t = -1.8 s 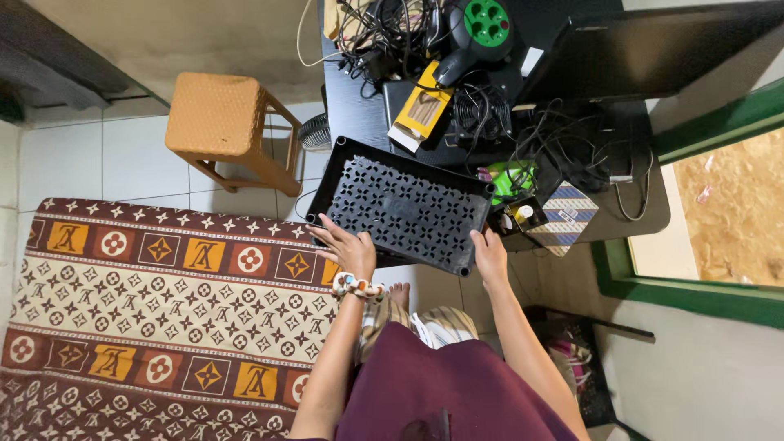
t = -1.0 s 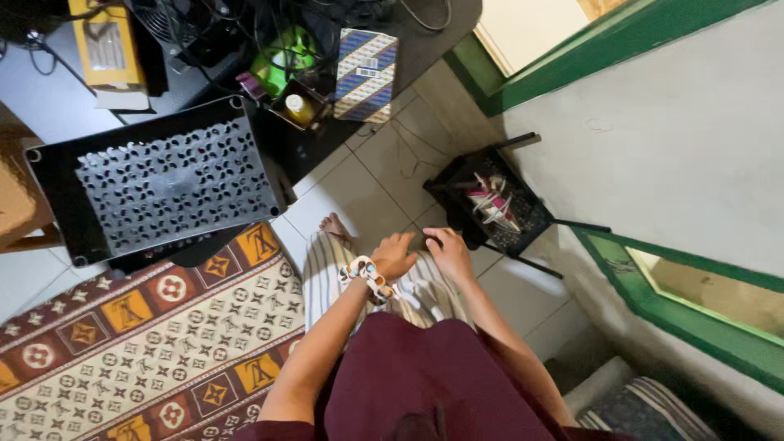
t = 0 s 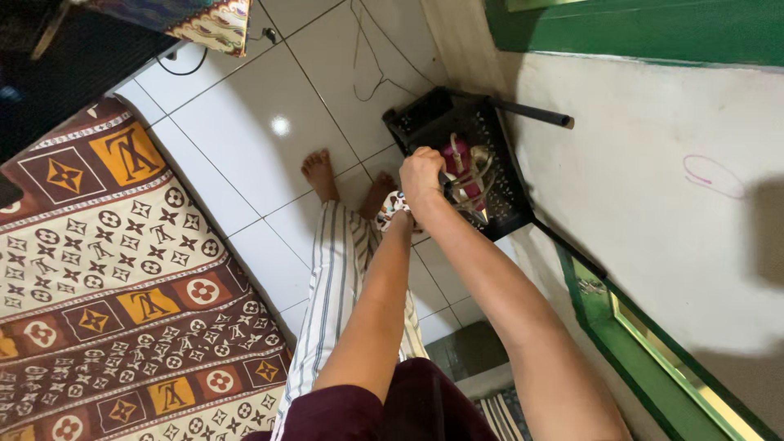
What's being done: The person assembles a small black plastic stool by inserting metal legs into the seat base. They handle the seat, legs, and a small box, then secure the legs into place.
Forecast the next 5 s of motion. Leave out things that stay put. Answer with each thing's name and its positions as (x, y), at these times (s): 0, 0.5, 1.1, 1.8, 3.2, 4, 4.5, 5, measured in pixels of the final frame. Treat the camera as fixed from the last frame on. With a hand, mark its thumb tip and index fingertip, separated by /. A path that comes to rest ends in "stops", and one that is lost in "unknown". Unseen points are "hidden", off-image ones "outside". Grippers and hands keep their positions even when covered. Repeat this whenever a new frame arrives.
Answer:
black plastic rack with perforated shelf: (466, 169) (466, 178) (469, 187) (440, 193) stops
pink clothes iron with cord: (466, 175) (466, 175) (466, 175) (462, 180) hidden outside stops
black tube leg: (439, 178) (441, 183) (446, 198) (454, 183) hidden hidden hidden hidden
left hand: (423, 179)/(417, 170) (425, 178)/(420, 172) (430, 178)/(427, 174) (452, 193)/(441, 168) unknown
right hand: (419, 163)/(431, 159) (418, 172)/(427, 164) (423, 189)/(427, 189) (459, 207)/(466, 196) unknown

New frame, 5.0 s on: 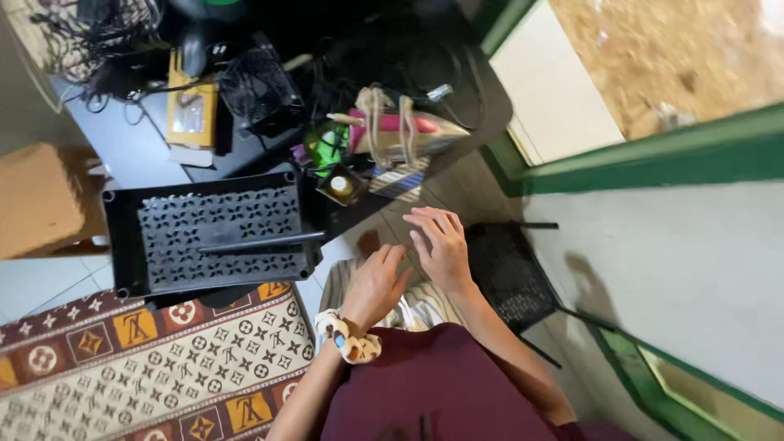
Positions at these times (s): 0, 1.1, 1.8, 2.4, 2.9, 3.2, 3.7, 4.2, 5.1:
black plastic rack with perforated shelf: (508, 276) (499, 276) (497, 270) (501, 266) (515, 261) (532, 267) (532, 267) (522, 266) (503, 271)
black tube leg: (535, 225) (519, 252) (516, 250) (523, 252) (494, 246) (471, 277) (455, 303) (474, 289) (479, 277)
black tube leg: (539, 352) (539, 352) (539, 352) (539, 352) (539, 352) (539, 352) (534, 345) (526, 328) (542, 306)
left hand: (409, 273)/(403, 253) (462, 264)/(460, 256) (455, 261)/(455, 254) (457, 265)/(456, 254) (461, 255)/(457, 245) (479, 274)/(473, 277) (470, 294)/(475, 286) (493, 296)/(496, 294) (500, 287)/(501, 283)
right hand: (413, 235)/(408, 218) (498, 242)/(502, 238) (496, 240)/(498, 241) (505, 245)/(505, 245) (492, 250)/(493, 245) (480, 283)/(483, 280) (508, 329)/(514, 323) (502, 319)/(506, 317) (517, 303)/(519, 301)

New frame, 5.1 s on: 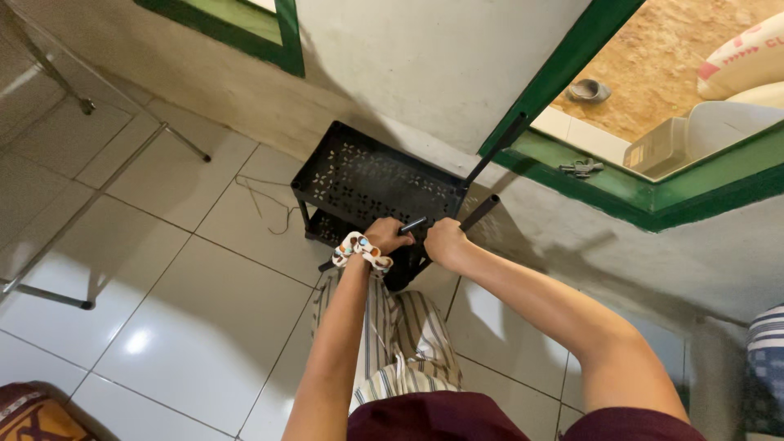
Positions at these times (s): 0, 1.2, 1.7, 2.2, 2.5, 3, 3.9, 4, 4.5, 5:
black plastic rack with perforated shelf: (380, 186) (384, 176) (380, 177) (402, 191) (402, 191) (373, 202) (369, 207) (373, 199) (377, 201) (379, 198)
black tube leg: (374, 244) (368, 232) (365, 233) (417, 225) (424, 191) (400, 221) stops
black tube leg: (469, 220) (468, 217) (502, 204) (485, 233) (479, 213) (425, 225) hidden hidden hidden hidden
black tube leg: (496, 149) (496, 149) (496, 149) (496, 149) (496, 149) (486, 216) (479, 219) stops
left hand: (407, 241)/(408, 237) (404, 236)/(403, 232) (402, 237)/(403, 234) (452, 199)/(447, 210) (454, 180)/(445, 195) (438, 216)/(436, 196) (440, 211)/(424, 200) stops
right hand: (441, 251)/(443, 249) (438, 241)/(440, 241) (453, 218)/(456, 222) (459, 209)/(468, 201) (476, 212)/(479, 202) (449, 229)/(452, 224) (447, 230)/(447, 227) (448, 230)/(450, 228) (445, 227)/(448, 225) (440, 223)/(443, 221)

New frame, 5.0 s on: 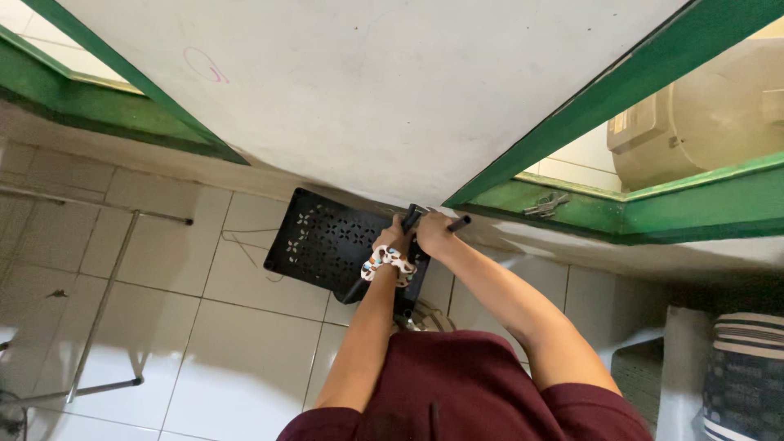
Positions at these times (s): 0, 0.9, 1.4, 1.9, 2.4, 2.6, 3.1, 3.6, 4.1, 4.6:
black plastic rack with perforated shelf: (345, 245) (344, 246) (342, 246) (349, 263) (349, 263) (349, 263) (359, 253) (337, 276) (350, 285) (360, 297)
black tube leg: (386, 249) (384, 250) (381, 255) (365, 255) (351, 310) (331, 343) (369, 339) (376, 344) (289, 350) (301, 327)
black tube leg: hidden hidden hidden (368, 250) (354, 312) (337, 343) hidden hidden hidden (302, 335)
black tube leg: (447, 229) (445, 233) (443, 238) (431, 256) (354, 304) (343, 338) hidden hidden hidden (296, 333)
left hand: (416, 230)/(400, 223) (413, 231)/(398, 225) (411, 233)/(396, 227) (386, 238)/(391, 238) (370, 313)/(371, 303) (351, 343)/(352, 328) (398, 346)/(399, 327) (399, 340)/(405, 320) (304, 338)/(299, 323) (310, 316)/(309, 316)
right hand: (425, 237)/(429, 233) (429, 241)/(429, 236) (423, 240)/(426, 234) (419, 237)/(425, 227) (368, 301)/(372, 289) (383, 327)/(384, 317) (384, 333)/(392, 318) (367, 333)/(376, 331) (391, 341)/(398, 336) (374, 343)/(378, 327)

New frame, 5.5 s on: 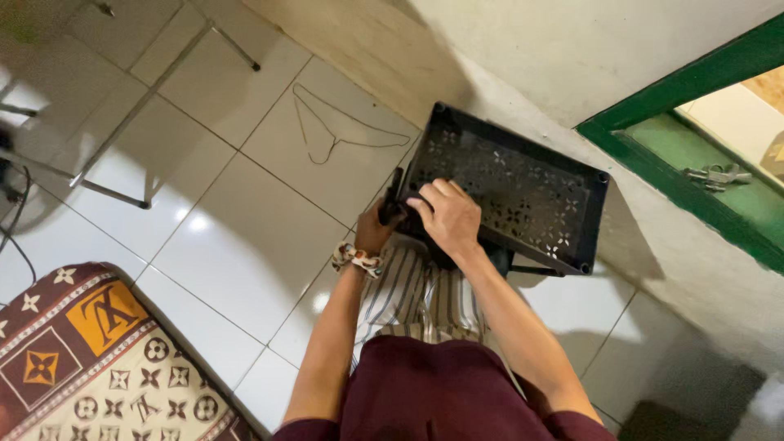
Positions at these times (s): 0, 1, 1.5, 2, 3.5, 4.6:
black plastic rack with perforated shelf: (505, 190) (502, 184) (499, 207) (504, 205) (484, 216) (471, 182)
black tube leg: (385, 214) (379, 175) (392, 165) (399, 170) (382, 151) (358, 156)
black tube leg: hidden (374, 186) hidden hidden hidden (351, 167)
black tube leg: hidden (383, 172) hidden hidden hidden (360, 157)
left hand: (400, 213)/(395, 203) (400, 164)/(401, 156) (406, 168)/(402, 156) (411, 168)/(406, 156) (397, 144)/(392, 132) (390, 142)/(378, 129)
right hand: (412, 204)/(424, 202) (415, 152)/(436, 160) (398, 179)/(413, 173) (403, 173)/(418, 180) (421, 151)/(405, 142) (554, 208)/(564, 197)

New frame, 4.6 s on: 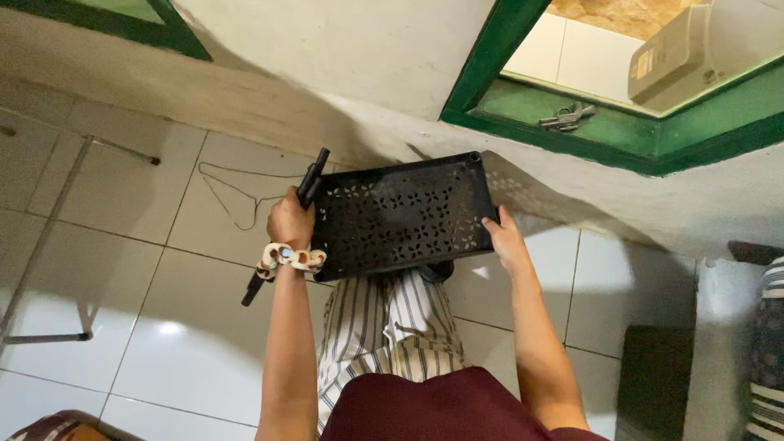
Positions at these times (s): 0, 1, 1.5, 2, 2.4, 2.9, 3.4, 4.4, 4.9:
black plastic rack with perforated shelf: (399, 217) (357, 210) (352, 205) (346, 204) (354, 219) (357, 217) (352, 227) (371, 218) (374, 214)
black tube leg: (288, 224) (430, 228) (423, 232) (418, 229) (431, 208) (429, 210) (421, 217) (398, 228) (315, 303)
black tube leg: (284, 235) (427, 235) (425, 236) (420, 232) hidden hidden hidden (392, 232) (321, 312)
black tube leg: (290, 224) (432, 228) (427, 228) (422, 225) hidden hidden hidden (404, 228) (323, 308)
left hand: (313, 204)/(300, 196) (466, 219)/(450, 209) (452, 230)/(449, 216) (442, 229)/(442, 213) (448, 217)/(448, 207) (446, 215)/(445, 207) (436, 219)/(436, 215) (416, 218)/(414, 185) (305, 277)/(305, 281)
right hand: (485, 217)/(494, 205) (421, 273)/(445, 242) (450, 215)/(450, 206) (442, 213)/(444, 200) (443, 221)/(441, 214) (442, 227)/(442, 224) (442, 225)/(443, 218) (450, 246)/(448, 243) (448, 242)/(464, 233)

